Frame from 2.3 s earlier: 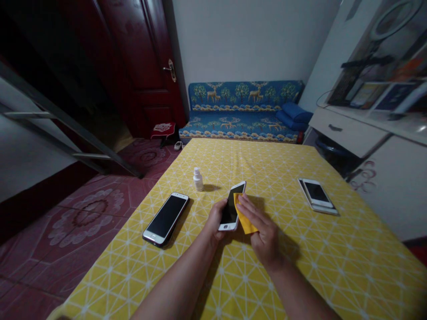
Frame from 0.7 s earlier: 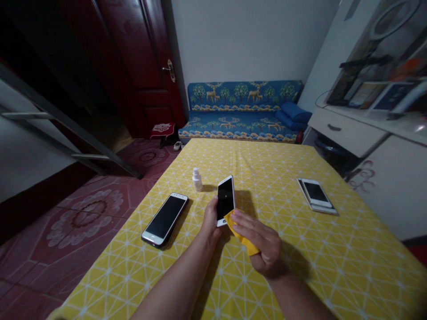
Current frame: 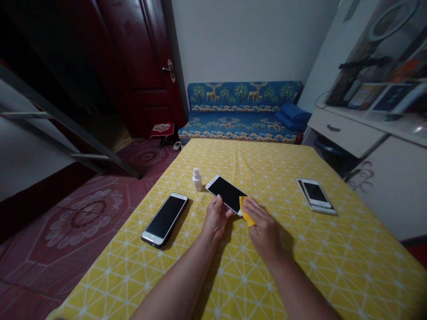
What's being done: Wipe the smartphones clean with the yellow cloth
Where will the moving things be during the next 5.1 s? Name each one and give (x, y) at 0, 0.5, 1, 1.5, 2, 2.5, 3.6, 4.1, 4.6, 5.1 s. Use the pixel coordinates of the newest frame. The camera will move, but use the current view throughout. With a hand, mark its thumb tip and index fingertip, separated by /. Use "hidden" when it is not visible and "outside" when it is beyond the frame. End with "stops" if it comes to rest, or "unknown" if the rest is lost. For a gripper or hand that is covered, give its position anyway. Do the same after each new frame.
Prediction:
pink smartphone with white front: (227, 195) (227, 193) (228, 193) (226, 192) (224, 189) (243, 197) (254, 224) (247, 212) (239, 202) (236, 198)
yellow cleaning cloth: (246, 212) (243, 213) (249, 204) (259, 208) (246, 213) (271, 210) (275, 202) (270, 199) (253, 204) (250, 214)
left hand: (225, 194)/(223, 200) (223, 194)/(221, 202) (226, 195)/(225, 199) (221, 194)/(220, 196) (222, 193)/(220, 200) (241, 204)/(243, 207) (246, 218)/(254, 216) (241, 212)/(246, 210) (235, 204)/(237, 205) (235, 203)/(235, 204)
right hand: (257, 222)/(240, 204) (253, 224)/(236, 204) (250, 212)/(249, 197) (264, 206)/(256, 205) (248, 211)/(242, 215) (266, 204)/(263, 213) (277, 196)/(272, 200) (274, 199)/(268, 190) (256, 214)/(247, 202) (253, 224)/(246, 208)

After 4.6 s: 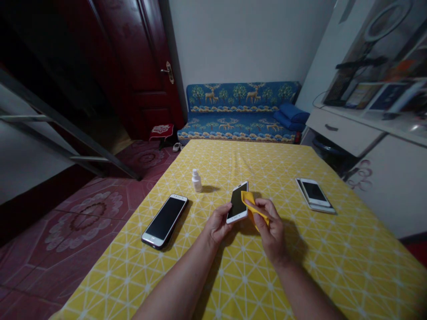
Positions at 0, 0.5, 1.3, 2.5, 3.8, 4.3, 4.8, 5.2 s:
pink smartphone with white front: (238, 202) (235, 199) (253, 220) (237, 198) (254, 221) (248, 219) stops
yellow cleaning cloth: (252, 204) (249, 214) (278, 200) (246, 213) (259, 192) (267, 199) (275, 205) (268, 201)
left hand: (234, 204)/(236, 205) (234, 203)/(234, 204) (245, 219)/(252, 215) (234, 205)/(233, 205) (247, 224)/(256, 220) (250, 216)/(268, 224) (237, 203)/(267, 221) (238, 206)/(267, 222)
right hand: (256, 214)/(246, 202) (252, 224)/(245, 208) (278, 202)/(271, 195) (249, 222)/(241, 210) (265, 202)/(253, 202) unknown

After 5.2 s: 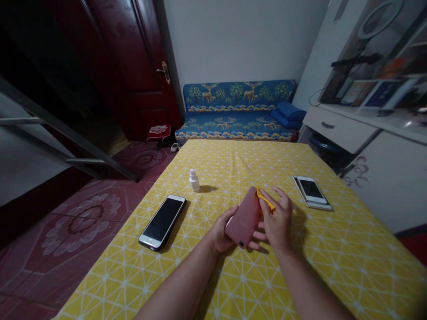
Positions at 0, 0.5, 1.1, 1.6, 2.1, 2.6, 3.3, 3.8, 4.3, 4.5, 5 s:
pink smartphone with white front: (244, 217) (244, 218) (241, 210) (227, 201) (220, 198) (232, 199) (243, 216) (242, 220) (243, 220) (239, 216) (230, 205)
yellow cleaning cloth: (265, 199) (257, 200) (240, 212) (226, 229) (236, 219) (233, 219) (254, 199) (247, 203) (255, 198) (254, 199) (239, 206)
left hand: (236, 205)/(264, 220) (236, 205)/(262, 220) (225, 198)/(248, 201) (213, 196)/(239, 198) (211, 195)/(228, 190) (222, 198)/(244, 202) (237, 206)/(252, 209) (230, 202)/(254, 204) (239, 210)/(250, 219) (232, 206)/(241, 209) (221, 200)/(230, 199)
right hand: (263, 199)/(261, 190) (262, 204)/(254, 190) (247, 219)/(232, 205) (233, 239)/(216, 231) (243, 231)/(226, 218) (241, 225)/(224, 212) (254, 206)/(253, 188) (247, 211)/(242, 194) (256, 205)/(254, 187) (255, 205)/(251, 189) (242, 216)/(233, 202)

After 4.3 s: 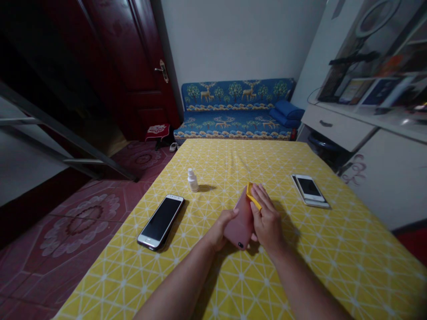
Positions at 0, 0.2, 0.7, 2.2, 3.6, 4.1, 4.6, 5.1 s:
pink smartphone with white front: (241, 219) (238, 215) (228, 204) (246, 221) (225, 199) (231, 198) (224, 195) (222, 192)
yellow cleaning cloth: (253, 196) (253, 197) (237, 205) (265, 200) (232, 219) (252, 211) (237, 212) (234, 218)
left hand: (237, 209)/(249, 217) (231, 205)/(239, 208) (220, 199)/(228, 198) (241, 212)/(252, 222) (223, 201)/(221, 203) (229, 201)/(228, 201) (223, 200)/(222, 199) (225, 198)/(223, 198)
right hand: (254, 204)/(252, 186) (254, 204)/(249, 188) (240, 215)/(231, 201) (265, 198)/(258, 190) (238, 226)/(228, 210) (250, 210)/(245, 195) (242, 219)/(232, 205) (238, 219)/(226, 210)

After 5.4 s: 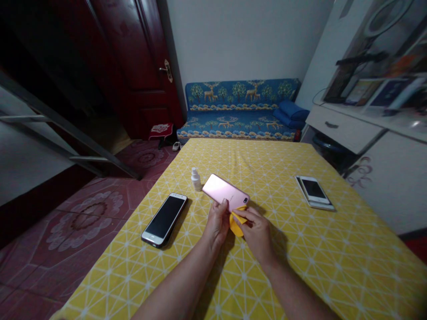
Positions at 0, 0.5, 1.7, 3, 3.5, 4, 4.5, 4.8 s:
pink smartphone with white front: (226, 193) (242, 195) (252, 220) (233, 202) (232, 201) (232, 200) (233, 201) (236, 205)
yellow cleaning cloth: (238, 221) (268, 211) (271, 197) (249, 212) (244, 210) (241, 211) (249, 216) (242, 221)
left hand: (231, 200)/(228, 196) (244, 213)/(245, 205) (246, 215)/(251, 216) (229, 199)/(230, 201) (229, 199)/(229, 201) (232, 200)/(232, 199) (230, 198)/(230, 190) (236, 203)/(235, 193)
right hand: (235, 216)/(232, 211) (266, 202)/(263, 198) (269, 197)/(270, 188) (254, 215)/(245, 204) (248, 220)/(238, 212) (246, 217)/(236, 209) (244, 209)/(244, 203) (240, 215)/(239, 208)

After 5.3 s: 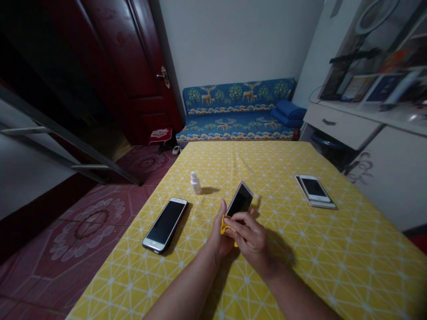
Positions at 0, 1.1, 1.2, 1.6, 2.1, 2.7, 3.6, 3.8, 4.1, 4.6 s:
pink smartphone with white front: (238, 205) (247, 222) (246, 220) (238, 208) (231, 204) (226, 200) (240, 211) (236, 207) (245, 215) (247, 216)
yellow cleaning cloth: (228, 228) (249, 205) (244, 208) (236, 215) (230, 220) (230, 221) (246, 212) (233, 219) (248, 209) (266, 206)
left hand: (225, 200)/(248, 211) (243, 213)/(250, 202) (241, 210)/(248, 204) (232, 204)/(238, 206) (222, 201)/(231, 193) (216, 198)/(229, 191) (231, 203)/(238, 195) (229, 202)/(238, 196) (236, 206)/(243, 197) (243, 212)/(248, 197)
right hand: (232, 228)/(223, 219) (255, 209)/(247, 198) (252, 212)/(242, 202) (241, 221)/(228, 213) (233, 227)/(219, 231) (233, 228)/(219, 232) (249, 214)/(234, 208) (239, 221)/(225, 212) (254, 212)/(239, 202) (267, 200)/(262, 193)

